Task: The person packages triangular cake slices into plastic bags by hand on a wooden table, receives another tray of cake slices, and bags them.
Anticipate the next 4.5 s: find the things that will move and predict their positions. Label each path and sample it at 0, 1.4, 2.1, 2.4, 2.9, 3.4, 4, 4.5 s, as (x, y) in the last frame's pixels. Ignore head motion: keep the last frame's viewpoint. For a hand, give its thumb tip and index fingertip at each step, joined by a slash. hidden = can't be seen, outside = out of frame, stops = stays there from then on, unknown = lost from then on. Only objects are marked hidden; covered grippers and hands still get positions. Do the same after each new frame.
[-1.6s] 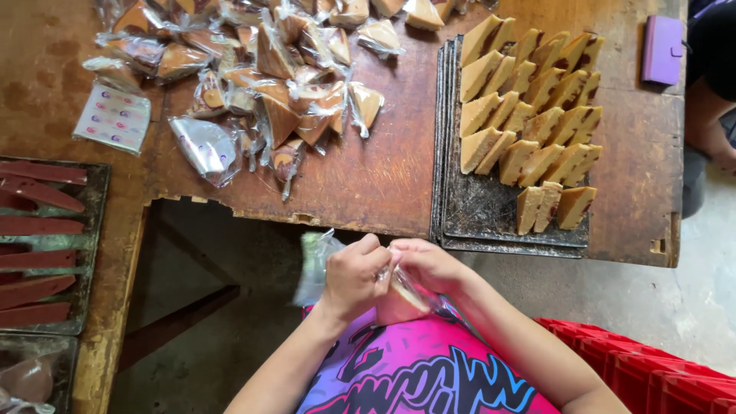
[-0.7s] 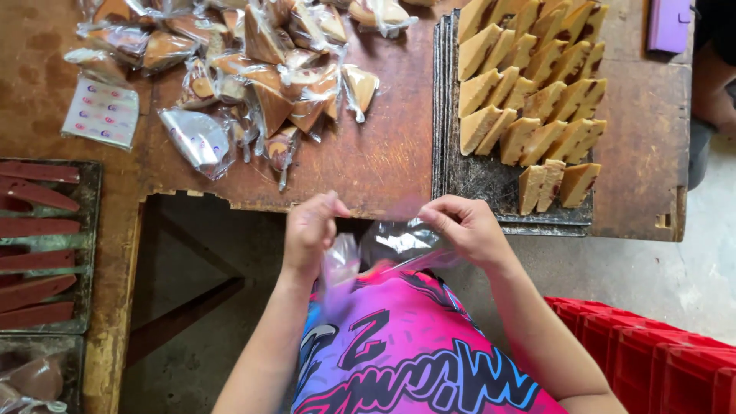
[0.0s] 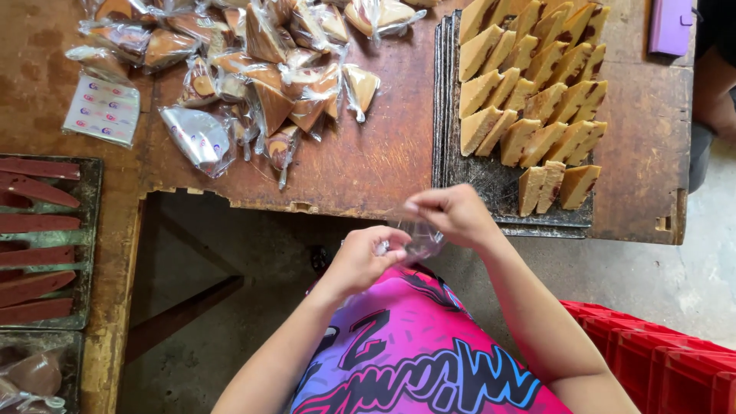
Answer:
bunch of clear plastic bags: (377, 250) (315, 247) (348, 238) (317, 251) (268, 255) (344, 278) (363, 246) (387, 255)
clear plastic bag: (416, 238) (384, 235) (403, 233) (398, 223) (409, 246) (409, 202) (389, 277) (402, 239)
triangular cake slice: (551, 185) (551, 185) (414, 204) (415, 225) (415, 258) (413, 193) (393, 284) (404, 236)
left hand: (403, 245)/(401, 246) (363, 237)/(374, 210) (391, 218)/(396, 189) (392, 238)/(398, 201) (372, 248)/(381, 226) (383, 234)/(385, 244) (384, 250)/(391, 206) (405, 255)/(396, 243)
right hand: (411, 211)/(409, 203) (433, 237)/(428, 212) (422, 223)/(433, 204) (412, 255)/(411, 216) (407, 215)/(403, 204) (424, 230)/(417, 235) (379, 243)/(380, 238) (390, 238)/(397, 235)

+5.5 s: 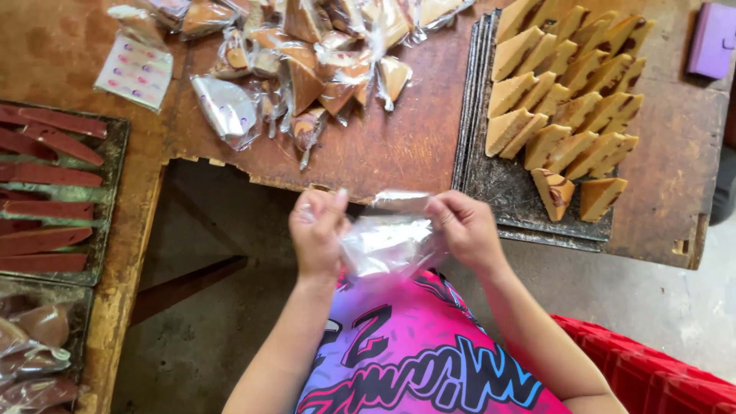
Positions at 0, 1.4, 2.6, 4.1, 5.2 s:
bunch of clear plastic bags: (348, 251) (321, 230) (335, 239) (305, 224) (326, 249)
clear plastic bag: (393, 236) (397, 221) (410, 233) (415, 214) (408, 246)
triangular marbled cake slice: (553, 192) (553, 192) (554, 186) (417, 212) (411, 255)
left hand: (345, 200)/(332, 216) (382, 222)/(380, 221) (390, 236)/(402, 205) (401, 227)/(399, 225) (406, 238)/(412, 207)
right hand: (430, 207)/(426, 212) (415, 223)/(418, 210) (545, 200)/(570, 181) (434, 214)/(432, 210) (408, 225)/(405, 227)

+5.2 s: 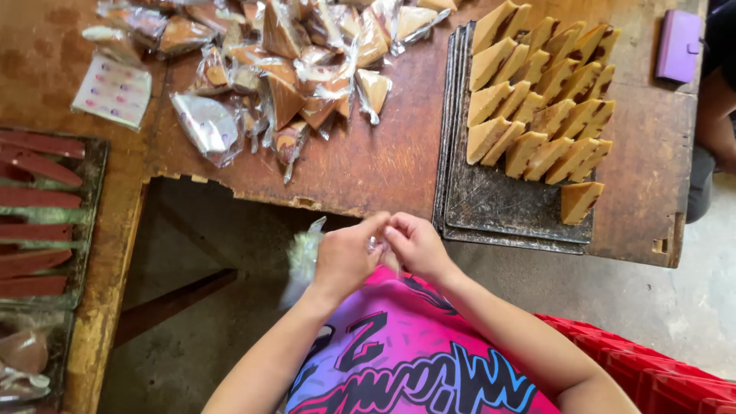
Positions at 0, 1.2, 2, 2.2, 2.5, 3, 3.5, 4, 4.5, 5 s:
bunch of clear plastic bags: (302, 259) (337, 244) (311, 251) (313, 257) (351, 287) (315, 228) (337, 271) (319, 237) (354, 286) (305, 252)
clear plastic bag: (385, 251) (354, 122) stops
triangular marbled cake slice: (389, 259) (358, 123) stops
clear plastic bag: hidden (373, 266) (405, 243) (413, 247) (406, 238) (387, 229) (378, 233) (383, 236) (396, 245) (396, 229)
triangular cake slice: (578, 201) (578, 201) (578, 201) (578, 201) (578, 201) (578, 201) (578, 201) (587, 202) (409, 220) (390, 223)
left hand: (382, 242)/(386, 212) (357, 222)/(343, 217) (379, 241)/(376, 239) (383, 240)/(380, 244) (384, 243)/(377, 247) (367, 234)/(368, 231) (401, 263)/(416, 237) (362, 238)/(373, 211) (381, 229)/(388, 203) (382, 246)/(384, 211)
right hand: (385, 229)/(382, 232) (385, 223)/(383, 233) (417, 224)/(406, 213) (414, 226)/(403, 216) (415, 211)/(414, 194) (404, 226)/(401, 209) (383, 267)/(370, 246) (586, 194)/(605, 183) (436, 240)/(444, 228) (399, 260)/(414, 245)

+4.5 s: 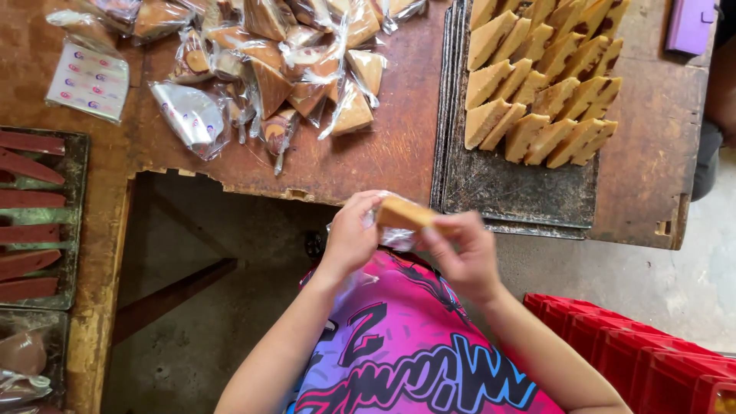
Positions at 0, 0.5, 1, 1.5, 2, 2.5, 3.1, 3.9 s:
bunch of clear plastic bags: (351, 279) (299, 246) (276, 234) (350, 281) (359, 238) (381, 249) (335, 234) (300, 269)
clear plastic bag: (393, 236) (393, 220) (392, 227) (420, 267) (393, 259) (397, 235) hidden hidden
triangular cake slice: (406, 214) (386, 217) (392, 240) (422, 273) (398, 271) (402, 234) hidden hidden
left hand: (377, 220)/(384, 193) (378, 238)/(380, 202) (371, 234)/(368, 229) (375, 240)/(385, 241) (379, 243)/(385, 198) (394, 245)/(388, 232) (326, 172)/(326, 177) (268, 242)/(257, 228)
right hand: (435, 231)/(443, 219) (397, 251)/(412, 235) (404, 212)/(397, 206) (419, 234)/(416, 238) (381, 233)/(383, 229) (385, 229)/(391, 228) (363, 194)/(362, 166) (414, 208)/(413, 184)

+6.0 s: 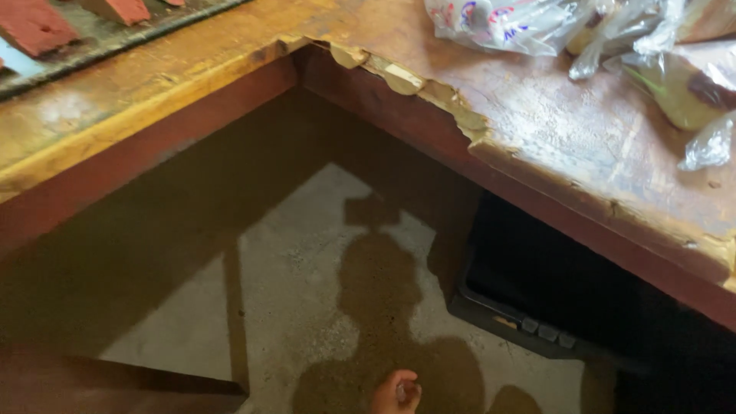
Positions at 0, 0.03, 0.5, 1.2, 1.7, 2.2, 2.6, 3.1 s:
left hand: (419, 384)/(414, 376) (422, 387)/(417, 378) outside unknown

